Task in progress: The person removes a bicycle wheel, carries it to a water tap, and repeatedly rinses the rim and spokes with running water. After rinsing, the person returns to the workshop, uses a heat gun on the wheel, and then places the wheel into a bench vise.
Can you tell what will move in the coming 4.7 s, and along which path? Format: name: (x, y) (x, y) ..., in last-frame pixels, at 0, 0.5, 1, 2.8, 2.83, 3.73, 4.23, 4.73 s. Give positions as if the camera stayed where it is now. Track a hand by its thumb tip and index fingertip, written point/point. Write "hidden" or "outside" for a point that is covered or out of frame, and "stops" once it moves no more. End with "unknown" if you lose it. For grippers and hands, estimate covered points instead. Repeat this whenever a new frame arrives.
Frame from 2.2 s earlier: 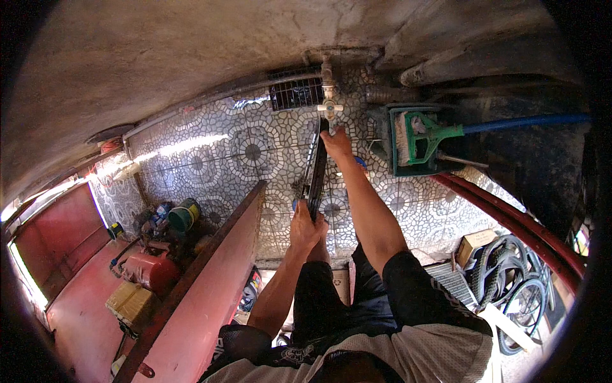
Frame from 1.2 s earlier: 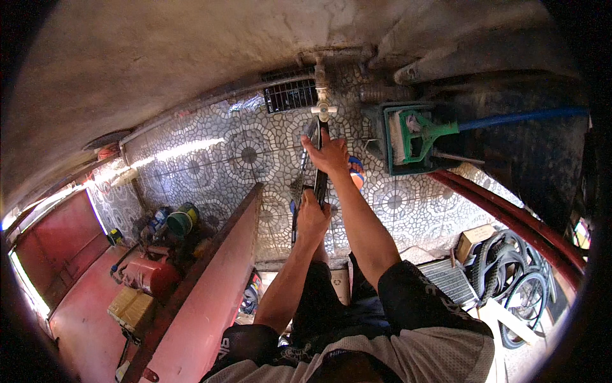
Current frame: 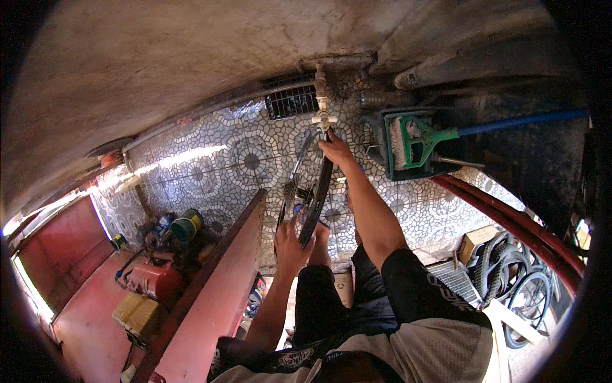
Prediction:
black bicycle wheel without tire: (310, 190) (307, 187) (303, 183) (286, 249) (288, 244) (271, 360) (258, 382) outside
white tap handle: (324, 119) (324, 119) (324, 119) (327, 103) (333, 92) hidden hidden hidden
left hand: (311, 236)/(295, 217) (313, 220)/(300, 215) (315, 196)/(301, 193) (299, 280)/(288, 278) (302, 280)/(291, 278) (271, 367)/(263, 370) (271, 376)/(277, 381) (315, 354)/(317, 351)
right hand: (313, 141)/(327, 129) (300, 160)/(325, 133) (295, 150)/(319, 128) (320, 109)/(336, 103) (325, 104)/(341, 97) (266, 352)/(258, 345) (251, 382)/(247, 378) outside

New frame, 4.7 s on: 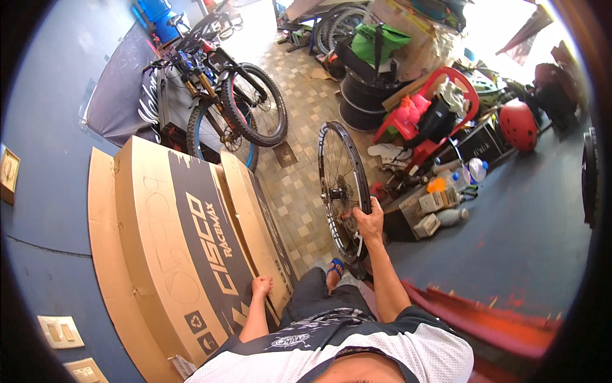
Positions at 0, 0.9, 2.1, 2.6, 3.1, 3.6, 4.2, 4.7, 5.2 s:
black bicycle wheel without tire: (342, 192) (309, 40) outside outside outside outside outside outside outside
left hand: (271, 276)/(271, 278) (253, 121)/(252, 129) (248, 48)/(249, 50) (233, 27)/(233, 28) (231, 11)/(231, 12) outside outside outside outside
right hand: (357, 207)/(361, 203) (316, 41)/(318, 39) outside outside outside outside outside outside outside

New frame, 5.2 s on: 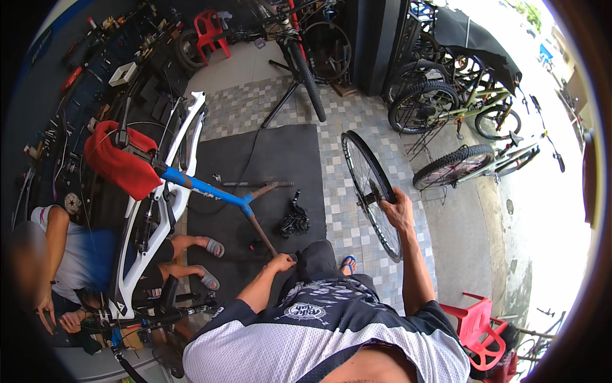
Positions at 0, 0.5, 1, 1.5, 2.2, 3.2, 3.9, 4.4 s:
black bicycle wheel without tire: (371, 197) (306, 114) (262, 82) (253, 82) (238, 63) (208, 54) (176, 60) (178, 72)
silver mountain bike: (292, 38) (292, 38) (292, 38) (249, 2) (250, 5) outside stops
left hand: (297, 262)/(292, 262) (271, 131)/(268, 129) (218, 35)/(209, 40) (224, 21)/(225, 25) (236, 10)/(238, 8) (205, 34)/(204, 31) (171, 63)/(174, 65) (174, 73)/(176, 75)
right hand: (383, 202)/(386, 195) (315, 109)/(316, 105) (264, 75)/(266, 73) (257, 79)/(259, 80) (244, 63)/(248, 63) (215, 48)/(216, 48) (184, 52)/(181, 55) (203, 41)/(204, 43)

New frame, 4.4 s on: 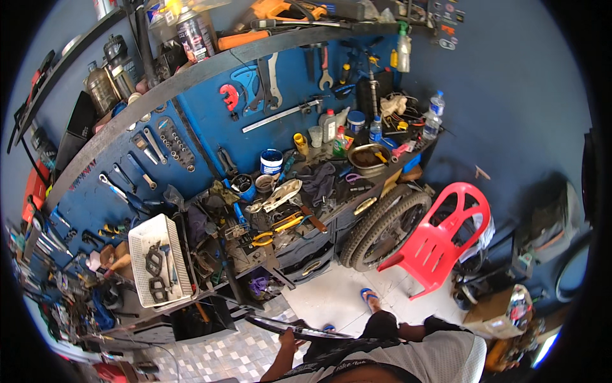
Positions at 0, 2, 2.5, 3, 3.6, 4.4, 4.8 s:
black bicycle wheel without tire: (298, 329) (389, 363) (426, 363) (425, 359) (436, 344) (452, 334) (451, 328)
yellow and black corded heat gun: (282, 10) hidden (296, 190) (284, 361) (401, 377) (467, 354) (468, 353)
left hand: (291, 326)/(291, 328) (401, 354)/(396, 359) (433, 357)/(431, 360) (437, 356)/(438, 357) (443, 332)/(444, 334) (452, 326)/(455, 327) (454, 315)/(463, 321)
right hand: (400, 321)/(401, 315) (349, 101)/(325, 80) (382, 261)/(365, 233) (351, 369)/(329, 370) (423, 364)/(418, 369) (464, 339)/(462, 340) (462, 344)/(461, 344)

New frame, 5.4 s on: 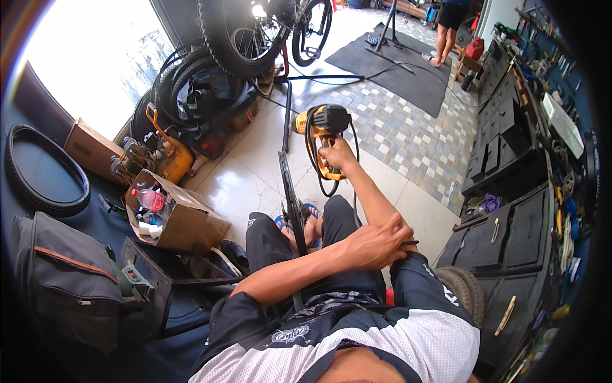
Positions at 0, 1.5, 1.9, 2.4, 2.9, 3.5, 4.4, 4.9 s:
black bicycle wheel without tire: (293, 206) (293, 206) (293, 206) (293, 206) (293, 206) (293, 206) (300, 207) (334, 171)
yellow and black corded heat gun: (322, 129) (438, 154) (476, 139) (432, 170) (489, 164) (433, 223) (428, 225) (413, 241)
left hand: (405, 251)/(407, 235) (156, 151)/(177, 158) (268, 104)/(273, 121) (127, 97)/(140, 107) (281, 103)/(284, 116) (343, 168)/(342, 167) (278, 187)/(270, 182) (315, 165)/(309, 154)
right hand: (322, 150)/(322, 150) (441, 173)/(448, 163) (471, 162)/(464, 161) (440, 193)/(442, 182) (482, 188)/(478, 179) (421, 237)/(425, 235) (419, 240)/(430, 233) (400, 254)/(412, 250)

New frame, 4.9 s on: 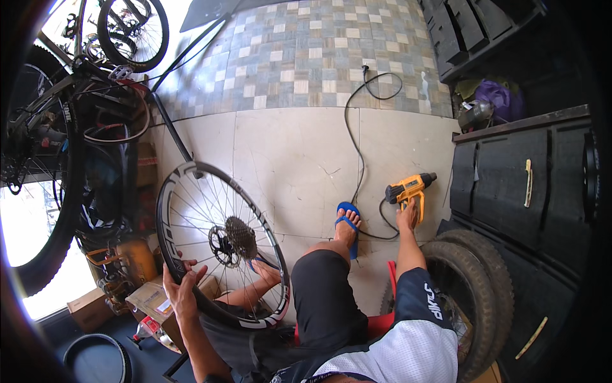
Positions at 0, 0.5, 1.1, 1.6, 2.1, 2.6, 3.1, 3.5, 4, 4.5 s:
black bicycle wheel without tire: (224, 244) (269, 128) (195, 179) (146, 267) (196, 323) (211, 334) (206, 334) (190, 337) (169, 323) hidden
yellow and black corded heat gun: (410, 190) (403, 204) (403, 204) (403, 204) (403, 204) (403, 204) (403, 204) (403, 204) (403, 204) hidden
left hand: (193, 271)/(180, 252) (270, 152)/(249, 131) (183, 193)/(168, 187) (149, 279)/(139, 275) (195, 329)/(188, 323) (211, 347)/(206, 344) (207, 345)/(202, 346) (183, 333)/(174, 339) (162, 316)/(190, 327) (97, 252)/(117, 256)
right hand: (400, 209)/(414, 198) (340, 221)/(346, 182) (299, 222)/(288, 205) (205, 313)/(192, 292) (210, 320)/(206, 296) (185, 318)/(185, 296) (175, 322)/(175, 300) (151, 314)/(153, 286) (174, 239)/(193, 205) (170, 292)/(190, 288)

